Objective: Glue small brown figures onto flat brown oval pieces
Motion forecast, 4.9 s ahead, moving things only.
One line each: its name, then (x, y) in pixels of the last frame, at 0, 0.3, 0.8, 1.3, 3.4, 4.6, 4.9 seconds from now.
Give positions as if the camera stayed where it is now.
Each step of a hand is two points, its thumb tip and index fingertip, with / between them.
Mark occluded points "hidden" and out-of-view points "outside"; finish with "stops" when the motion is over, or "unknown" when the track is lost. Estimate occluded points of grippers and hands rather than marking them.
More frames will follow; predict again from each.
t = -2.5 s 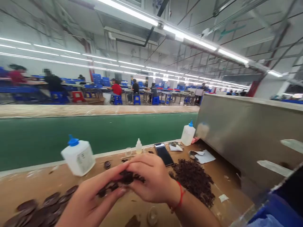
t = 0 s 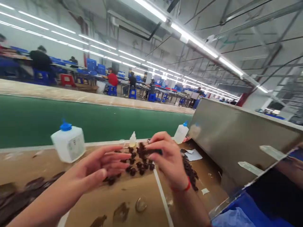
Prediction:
brown figure glued on oval base: hidden (141, 175) (145, 183) (143, 180) (154, 183) stops
flat brown oval piece: hidden hidden hidden hidden hidden (45, 216) (56, 226)
left hand: (110, 169)/(120, 149) (85, 163)/(102, 146) (59, 177)/(84, 154) (55, 175)/(81, 155) outside (42, 216)/(36, 219) outside/(50, 226)
right hand: (147, 154)/(146, 150) (153, 169)/(155, 168) (151, 176)/(154, 173) (151, 173)/(154, 169) (181, 204)/(180, 197) (182, 210)/(178, 203) (179, 217)/(174, 207)

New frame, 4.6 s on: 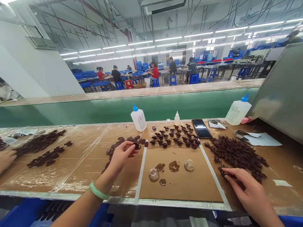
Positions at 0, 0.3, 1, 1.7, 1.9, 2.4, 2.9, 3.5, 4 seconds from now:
flat brown oval piece: (136, 146) (141, 150) (162, 169) (187, 181) (192, 185) (194, 189) (199, 199) (194, 194) hidden
small brown figure: (223, 170) (222, 172) (212, 170) (204, 177) (207, 178) (196, 172) (206, 168) (196, 167) (213, 172)
left hand: (136, 145)/(134, 146) (141, 149)/(139, 150) (162, 168)/(160, 168) (192, 184)/(185, 186) (195, 186)/(190, 187) (198, 191)/(198, 192) (201, 202)/(208, 195) (195, 188)/(202, 190) (207, 213)/(221, 211)
right hand: (229, 176)/(225, 170) (224, 180)/(219, 172) (211, 173)/(208, 161) (208, 176)/(205, 174) (210, 176)/(207, 176) (197, 177)/(192, 169) (208, 171)/(204, 165) (199, 170)/(192, 165) (214, 176)/(209, 170)

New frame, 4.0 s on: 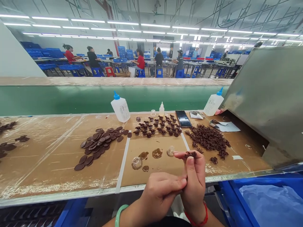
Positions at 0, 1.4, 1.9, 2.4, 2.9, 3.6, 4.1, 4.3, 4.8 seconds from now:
flat brown oval piece: hidden hidden (134, 189) (107, 177) (107, 178) (103, 180) stops
small brown figure: (190, 154) (157, 154) (147, 158) (142, 157) (139, 158) stops
left hand: (183, 189)/(194, 185) (162, 185)/(166, 178) (135, 204)/(134, 183) (107, 184)/(104, 174) (110, 185)/(104, 175) (107, 186)/(101, 177) stops
right hand: (191, 158)/(186, 154) (156, 155)/(157, 153) (145, 160)/(145, 159) (142, 159)/(143, 159) (137, 160)/(141, 161) (136, 163)/(142, 162) stops

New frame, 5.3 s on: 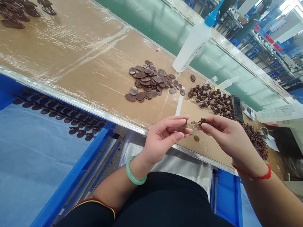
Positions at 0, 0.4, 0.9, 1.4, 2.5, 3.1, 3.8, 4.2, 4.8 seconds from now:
left hand: (185, 135)/(187, 123) (184, 136)/(186, 123) (185, 136)/(186, 124) (184, 135)/(185, 123) (184, 135)/(183, 120) stops

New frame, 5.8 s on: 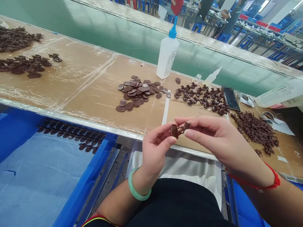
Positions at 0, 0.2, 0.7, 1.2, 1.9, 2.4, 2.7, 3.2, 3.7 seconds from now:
flat brown oval piece: (174, 132) (176, 132) (176, 131) (178, 132) (181, 134) (179, 128) (183, 128) (189, 129) (189, 126)
small brown figure: (184, 127) (184, 128) (184, 129) (185, 129) (186, 132) (182, 125) (184, 124) (189, 120) (189, 117)
left hand: (176, 138)/(171, 124) (178, 139)/(172, 125) (178, 138)/(173, 125) (180, 138)/(174, 125) (183, 140)/(177, 128) (183, 133)/(174, 124) (186, 133)/(176, 124) (192, 133)/(180, 125) (191, 130)/(180, 123)
right hand: (184, 133)/(182, 137) (184, 131)/(181, 134) (183, 133)/(182, 138) (185, 134)/(181, 136) (186, 135)/(182, 140) (185, 130)/(188, 136) (190, 129)/(198, 138) (191, 127)/(200, 130) (191, 125)/(200, 128)

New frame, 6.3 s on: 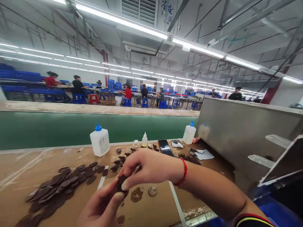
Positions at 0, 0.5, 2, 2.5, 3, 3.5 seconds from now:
flat brown oval piece: (121, 187) (105, 208) (144, 156) (144, 150) (145, 148) (139, 150)
small brown figure: (122, 181) (105, 198) (143, 152) (143, 145) (144, 145) (139, 148)
left hand: (122, 190)/(114, 186) (101, 212)/(101, 197) unknown
right hand: (120, 196)/(130, 184) (116, 202)/(101, 183) (148, 156)/(142, 149) (147, 150)/(142, 143) (148, 149)/(143, 142) (144, 151)/(137, 144)

